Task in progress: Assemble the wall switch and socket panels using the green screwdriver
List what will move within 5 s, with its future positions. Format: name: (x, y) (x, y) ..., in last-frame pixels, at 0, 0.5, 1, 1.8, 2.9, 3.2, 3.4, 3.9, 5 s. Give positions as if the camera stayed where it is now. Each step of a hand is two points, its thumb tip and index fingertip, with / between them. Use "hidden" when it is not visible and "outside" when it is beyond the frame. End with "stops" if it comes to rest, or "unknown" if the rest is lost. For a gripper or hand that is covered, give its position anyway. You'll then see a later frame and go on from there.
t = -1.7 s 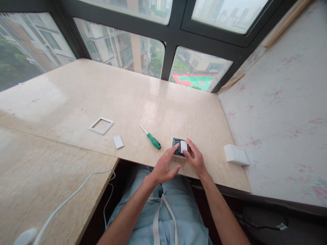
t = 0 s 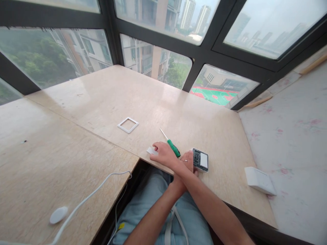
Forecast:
white wall switch box: (200, 160) (199, 160) (209, 161) (209, 163) (201, 163) (203, 164) (206, 166) stops
small white rocker button: (152, 151) (216, 157) (220, 163) hidden hidden hidden hidden (204, 164) (206, 163)
left hand: (195, 170)/(195, 152) (198, 167)/(198, 147) (215, 173)/(210, 149) (213, 170)/(210, 150) (208, 174)/(201, 150) (202, 173)/(199, 150) (201, 171)/(201, 151) (204, 174)/(202, 153) (203, 176)/(202, 155)
right hand: (152, 155)/(153, 151) (220, 155)/(214, 150) (225, 162)/(221, 156) (217, 160)/(211, 158) (200, 173)/(203, 158) (193, 180)/(203, 161) (193, 181)/(202, 164) (212, 177)/(216, 164) (209, 178)/(210, 167)

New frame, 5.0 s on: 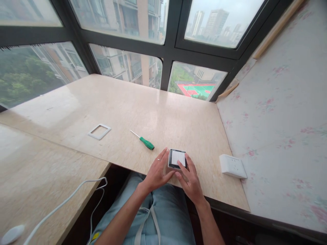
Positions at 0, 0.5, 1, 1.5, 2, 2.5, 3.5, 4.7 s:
white wall switch box: (177, 159) (178, 160) (178, 162) (178, 161) (179, 160) (179, 158) (178, 158) (215, 156)
white square switch frame: (100, 131) (100, 131) (99, 133) (141, 147) (178, 159) (178, 159) (178, 158) (216, 156)
left hand: (173, 171)/(169, 150) (112, 141)/(101, 133) (103, 139)/(88, 127) (137, 155)/(137, 132) (173, 169)/(174, 142) (174, 168)/(177, 146) (172, 170)/(173, 144) (207, 165)/(208, 144)
right hand: (179, 173)/(178, 161) (179, 171)/(188, 155) (174, 172)/(188, 154) (175, 170)/(187, 148) (175, 170)/(188, 147) (179, 168)/(187, 149) (184, 168)/(191, 149) (202, 173)/(197, 169)

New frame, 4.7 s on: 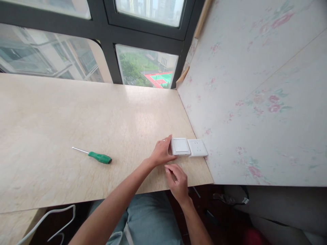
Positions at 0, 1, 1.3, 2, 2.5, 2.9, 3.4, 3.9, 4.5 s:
green screwdriver: (94, 156) (94, 156) (94, 156) (165, 127) (183, 134) stops
left hand: (176, 157)/(173, 135) (103, 178)/(108, 174) (76, 181)/(81, 179) (81, 179)/(86, 176) (84, 177)/(87, 173) (84, 177)/(87, 174) (88, 172)/(92, 170) (109, 159)/(112, 157) (97, 165)/(100, 163)
right hand: (169, 170)/(164, 168) (143, 164)/(141, 163) (96, 161)/(98, 152) (167, 129)/(165, 129) (183, 136)/(184, 132) (183, 134)/(183, 132) (140, 163)/(143, 166) (138, 161)/(139, 165) (139, 162)/(139, 166)

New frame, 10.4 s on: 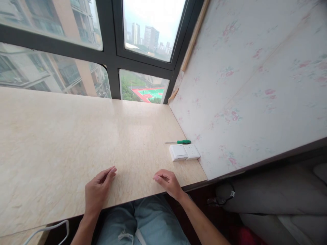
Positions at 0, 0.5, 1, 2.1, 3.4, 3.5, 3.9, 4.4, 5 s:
white wall switch box: (178, 152) (178, 152) (178, 152) (165, 156) (112, 171) stops
white square switch frame: (179, 152) (179, 152) (179, 152) (165, 156) (112, 171) stops
white wall socket box: (192, 151) (192, 151) (191, 152) (178, 154) (130, 168) (130, 167) (133, 165) stops
left hand: (116, 171)/(114, 169) (116, 172)/(114, 171) (116, 172)/(111, 173) (114, 171)/(111, 174) (119, 173)/(108, 167) (119, 173)/(108, 167) (118, 176)/(113, 176) (126, 180)/(124, 184) (132, 185)/(131, 193)
right hand: (156, 176)/(155, 181) (188, 155)/(186, 148) (193, 162)/(184, 144) (182, 161)/(170, 147) (128, 180)/(120, 161) (126, 179)/(120, 163) (124, 176)/(123, 180) (129, 182)/(130, 184) (135, 190)/(137, 192)

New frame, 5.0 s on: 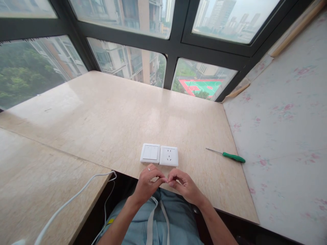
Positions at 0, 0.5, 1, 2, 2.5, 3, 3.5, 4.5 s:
left hand: (167, 176)/(164, 181) (164, 185)/(163, 188) (159, 200)/(161, 203) (155, 195)/(156, 198) (160, 189)/(156, 191) (162, 189)/(153, 192) (159, 182)/(154, 187) (159, 182)/(156, 185)
right hand: (168, 182)/(169, 184) (170, 190)/(167, 192) (166, 206)/(162, 210) (163, 200)/(160, 202) (164, 192)/(163, 192) (161, 190)/(163, 192) (166, 182)/(162, 180) (161, 184)/(157, 186)

